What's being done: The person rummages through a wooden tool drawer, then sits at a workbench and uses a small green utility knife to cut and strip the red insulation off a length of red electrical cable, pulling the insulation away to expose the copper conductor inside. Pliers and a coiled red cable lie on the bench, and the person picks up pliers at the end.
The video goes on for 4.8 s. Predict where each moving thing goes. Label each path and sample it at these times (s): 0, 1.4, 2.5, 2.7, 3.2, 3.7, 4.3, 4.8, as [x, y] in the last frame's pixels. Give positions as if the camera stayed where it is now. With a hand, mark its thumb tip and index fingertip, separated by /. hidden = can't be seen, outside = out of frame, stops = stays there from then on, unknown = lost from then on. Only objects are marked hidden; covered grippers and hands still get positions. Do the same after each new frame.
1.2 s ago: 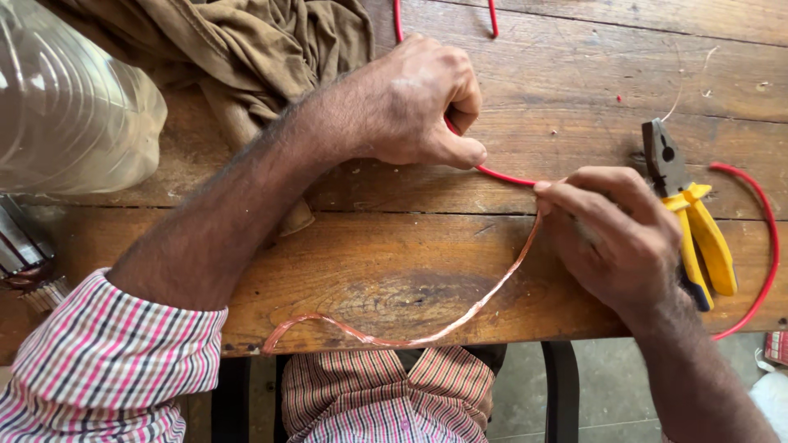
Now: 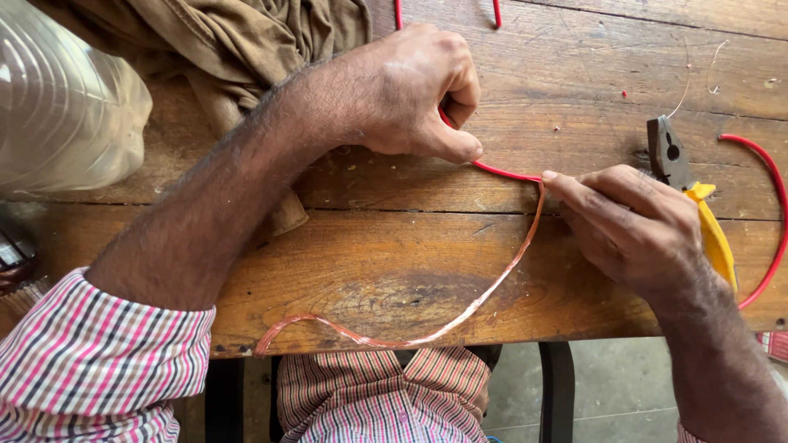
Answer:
red electrical cable with exposed copper: [505, 174] [517, 170] [519, 187] [519, 186] [517, 186] [519, 190] [676, 210] [676, 210]
dark folded flexible strip: hidden hidden hidden hidden hidden hidden [693, 312] [512, 230]
left hand: [463, 149]/[423, 122] [481, 152]/[441, 122] [470, 170]/[449, 136] [472, 171]/[450, 135] [471, 170]/[446, 135] [468, 174]/[442, 137] [653, 193]/[623, 138] [527, 223]/[539, 185]
right hand: [567, 199]/[552, 175] [613, 174]/[639, 147] [442, 363]/[445, 361] [445, 364]/[449, 363] [455, 362]/[459, 363] [445, 411]/[449, 414] [641, 374]/[664, 385] [590, 268]/[636, 249]

